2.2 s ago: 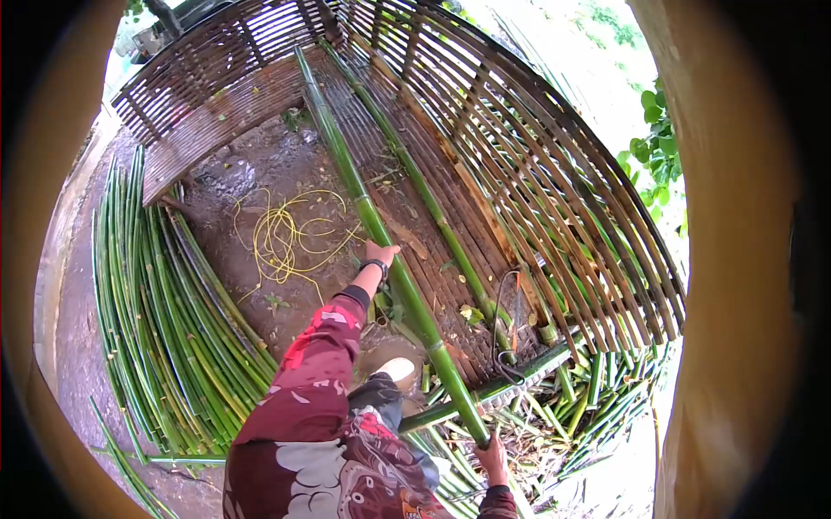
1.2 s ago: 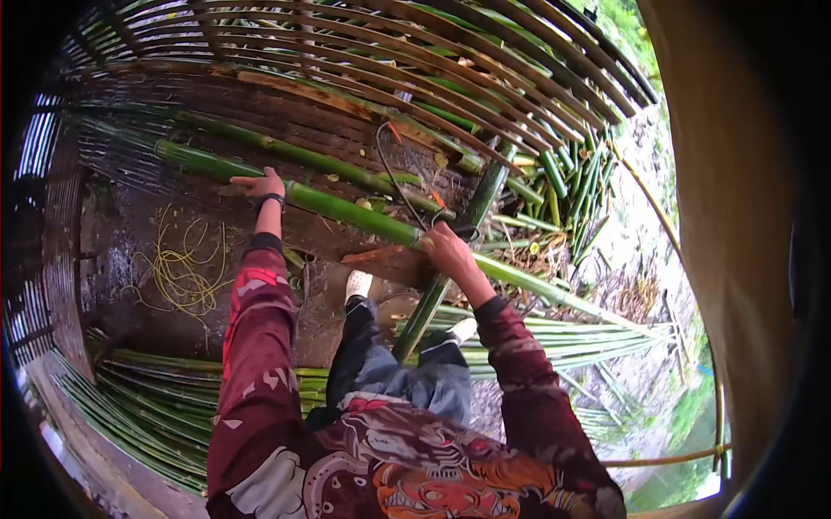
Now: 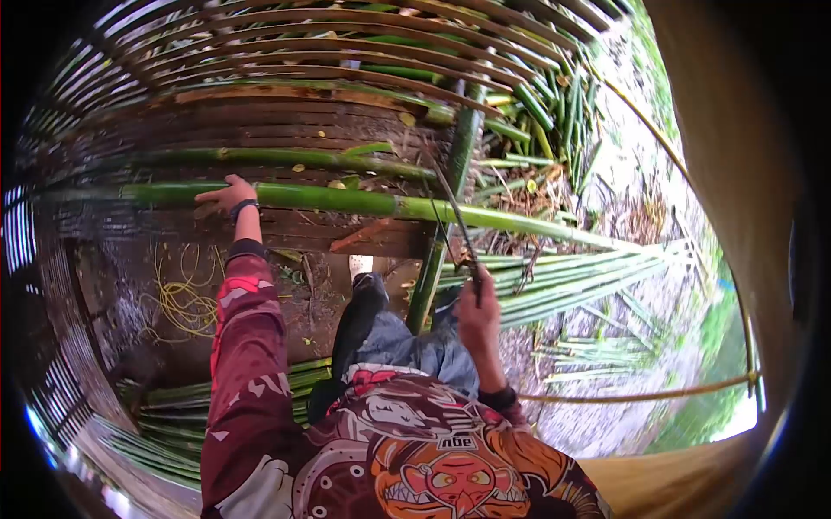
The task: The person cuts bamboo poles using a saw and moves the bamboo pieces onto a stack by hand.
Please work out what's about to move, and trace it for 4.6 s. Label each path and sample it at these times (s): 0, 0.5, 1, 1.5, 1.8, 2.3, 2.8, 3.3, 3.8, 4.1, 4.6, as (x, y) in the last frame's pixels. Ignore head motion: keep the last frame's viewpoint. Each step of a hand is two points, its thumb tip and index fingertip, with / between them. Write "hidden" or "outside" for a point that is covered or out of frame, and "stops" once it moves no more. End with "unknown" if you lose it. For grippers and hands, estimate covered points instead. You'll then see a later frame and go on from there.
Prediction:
bow saw: (452, 214) (459, 247) (459, 264) (454, 224) (482, 257) (513, 302) (511, 270) (514, 287) (508, 256) (505, 244) (507, 229)
thick green bamboo pole: (318, 199) (338, 198) (340, 195) (376, 194) (388, 206) (393, 239) (388, 239) (386, 237) (387, 234) (387, 224) (387, 217)
left hand: (230, 177)/(193, 199) (230, 176)/(194, 199) (226, 174)/(195, 200) (351, 207)/(342, 167) (380, 211)/(383, 197) (416, 244)/(417, 230) (413, 251)/(414, 233) (414, 251)/(412, 230) (409, 243)/(420, 221) stops
right hand: (466, 286)/(474, 267) (454, 309)/(469, 294) (457, 327)/(471, 313) (449, 289)/(468, 276) (473, 325)/(489, 312) (510, 353)/(518, 342) (512, 315)/(508, 311) (517, 323)/(513, 322) (508, 291)/(507, 295) (503, 293)/(501, 294) (512, 260)/(508, 264)

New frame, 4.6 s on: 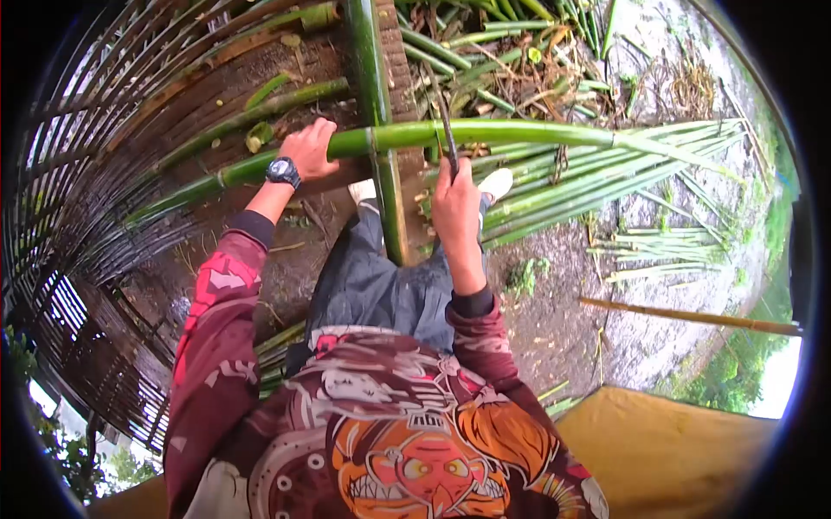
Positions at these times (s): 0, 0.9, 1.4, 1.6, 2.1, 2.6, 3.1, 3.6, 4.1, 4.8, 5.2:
bow saw: (441, 114) (454, 160) (439, 106) (442, 103) (440, 107) (445, 112) (442, 132) (441, 117) (457, 170) (295, 66) (261, 73)
thick green bamboo pole: (286, 157) (292, 157) (293, 155) (288, 159) (291, 157) (291, 163) (293, 164) (290, 163) (289, 164) (202, 232) (181, 234)
left hand: (335, 165)/(329, 139) (337, 162)/(328, 140) (334, 152)/(329, 136) (338, 162)/(327, 145) (337, 158)/(333, 134) (337, 162)/(327, 142) (338, 160)/(329, 141) (338, 163)/(328, 140) (336, 159)/(329, 138) (319, 204)/(279, 190) (245, 190)/(250, 193)
right hand: (448, 158)/(451, 165) (461, 211)/(464, 207) (440, 163)/(445, 168) (443, 163)/(448, 167) (443, 154)/(449, 162) (449, 177)/(452, 182) (446, 185)/(453, 190) (453, 181)/(459, 156) (466, 228)/(465, 215) (331, 128)/(311, 104) (398, 196)/(383, 160)

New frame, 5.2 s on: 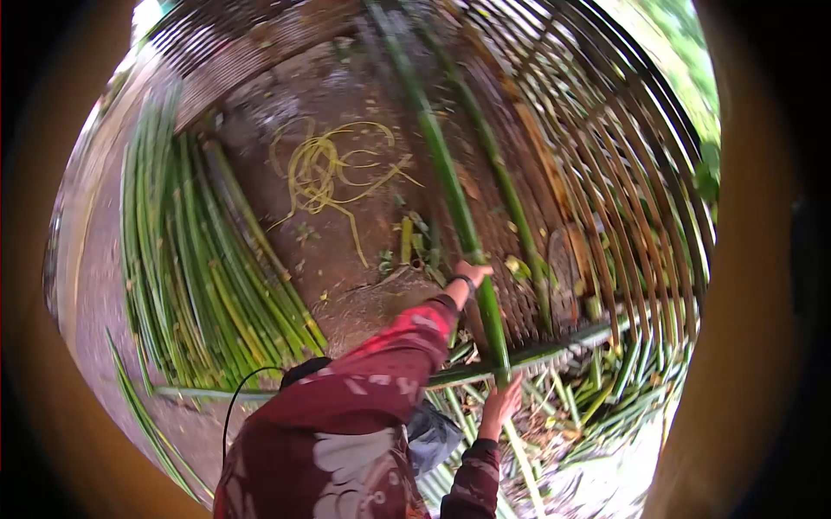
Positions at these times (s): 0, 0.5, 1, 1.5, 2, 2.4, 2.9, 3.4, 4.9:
thick green bamboo pole: (452, 188) (378, 210) (194, 214) (140, 237) hidden hidden hidden hidden hidden
slender light-green bamboo pole: (525, 467) (525, 467) (525, 467) (525, 467) (525, 467) (525, 467) (522, 463) outside (389, 218)
left hand: (491, 266)/(475, 260) (473, 358)/(472, 356) (259, 234)/(264, 237) (164, 298)/(156, 310) (408, 209)/(415, 208) (471, 456)/(473, 450) (448, 409)/(452, 405) (499, 444)/(519, 431) (384, 142)/(404, 164)
right hand: (491, 385)/(520, 373) (505, 445)/(523, 439) (312, 322)/(327, 286) (521, 397)/(524, 399) (453, 393)/(448, 393) (470, 408)/(466, 404) (503, 398)/(498, 394) (468, 447)/(472, 433) (475, 480)/(502, 473)

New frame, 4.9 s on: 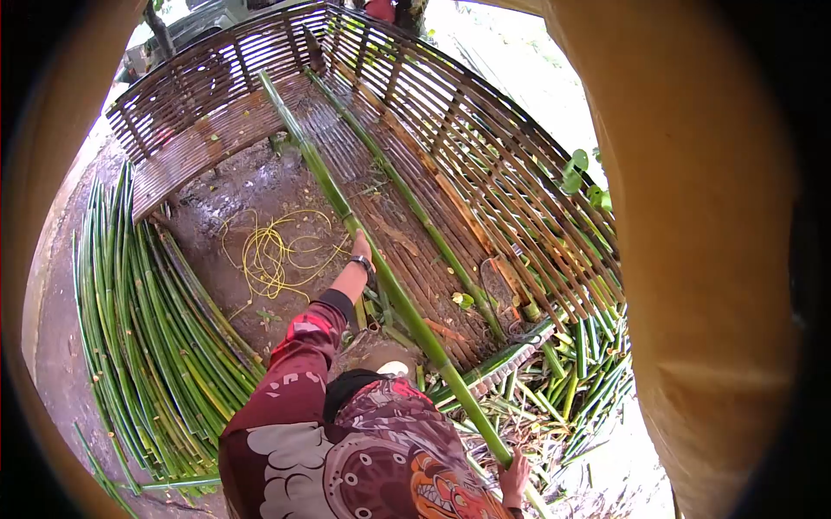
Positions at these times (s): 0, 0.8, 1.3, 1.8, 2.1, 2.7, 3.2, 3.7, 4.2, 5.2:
bow saw: (500, 288) (500, 288) (500, 288) (506, 289) (540, 325) (529, 373) (503, 362) (509, 388) (506, 411) (496, 424)
slender light-green bamboo pole: (383, 272) (432, 238) (478, 271) (477, 261) (493, 275) (516, 301) (527, 305) (508, 323) (497, 364) (509, 377)
left hand: (357, 225)/(369, 240) (439, 291)/(452, 272) (463, 295)/(477, 292) (487, 307)/(505, 309) (500, 321)/(516, 322) (486, 325)/(493, 321) (488, 324)/(492, 320) (482, 348)/(492, 343) (474, 381)/(487, 360) (468, 370)/(471, 363)
right hand: (495, 465)/(514, 450) (460, 326)/(475, 323) (513, 329)/(522, 322) (526, 322)/(530, 320) (534, 361)/(541, 358) (513, 391)/(518, 391) (492, 378)/(501, 377) (491, 415)/(494, 415) (496, 430)/(499, 429) (495, 433)/(499, 431)

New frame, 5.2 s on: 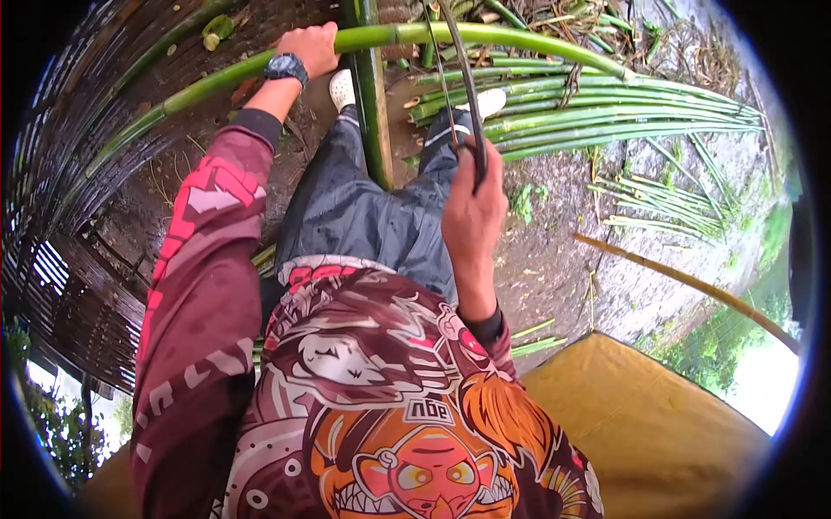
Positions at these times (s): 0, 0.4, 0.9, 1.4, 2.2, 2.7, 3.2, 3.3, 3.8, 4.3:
bow saw: (458, 84) (449, 66) (437, 17) (441, 35) outside (444, 10) (440, 2) (436, 10) outside (442, 10)
slender light-green bamboo pole: (325, 43) (325, 51) (314, 51) (314, 47) (309, 35) (314, 29) (317, 29) (314, 25) (308, 21) (308, 19)
left hand: (335, 46)/(325, 36) (334, 53)/(329, 43) (334, 48)/(323, 37) (334, 50)/(320, 38) (325, 43)/(318, 32) (322, 40)/(309, 41) (323, 33)/(313, 18) (323, 28)/(311, 18) stops
right hand: (460, 137)/(468, 116) (458, 133)/(468, 114) (438, 81)/(445, 68) (457, 115)/(467, 93) (435, 50)/(444, 37) (452, 89)/(463, 72) (439, 55)/(450, 50) (433, 65)/(449, 58) (438, 33)/(442, 52) (451, 86)/(449, 101)

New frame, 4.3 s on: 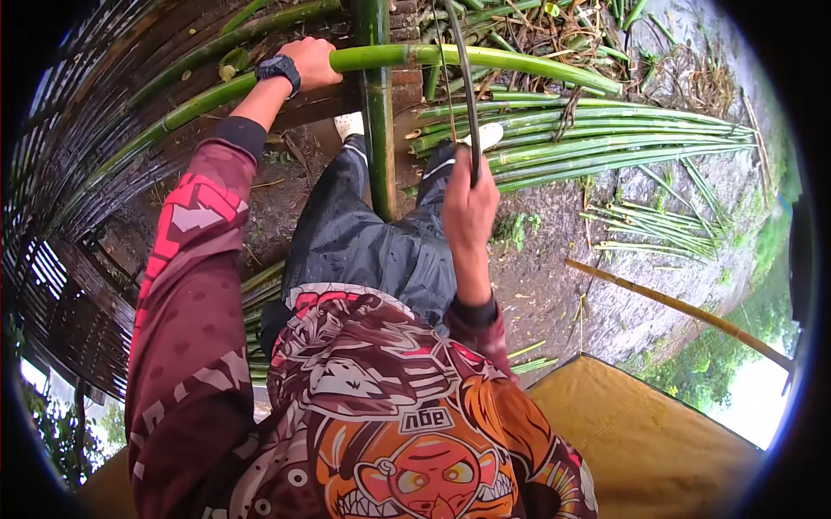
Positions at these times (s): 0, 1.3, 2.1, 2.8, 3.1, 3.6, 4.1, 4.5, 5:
bow saw: (461, 84) (207, 84) (207, 84) (207, 84) (207, 84) hidden hidden hidden hidden
slender light-green bamboo pole: (325, 61) (135, 194) (216, 317) (243, 390) (273, 433) hidden hidden hidden hidden
left hand: (334, 74)/(328, 62) (205, 122)/(216, 131) (262, 266)/(267, 261) (260, 350)/(268, 341) (307, 418)/(324, 428) (241, 176)/(245, 174) (393, 126)/(397, 98) (398, 125)/(392, 102) (399, 124)/(387, 102)
right hand: (462, 156)/(459, 167) (384, 128)/(373, 90) (509, 109)/(483, 87) (272, 323)/(265, 309) (345, 94)/(354, 75) (468, 198)/(455, 185) (496, 173)/(499, 178) (512, 103)/(503, 111) (513, 82)/(510, 105)

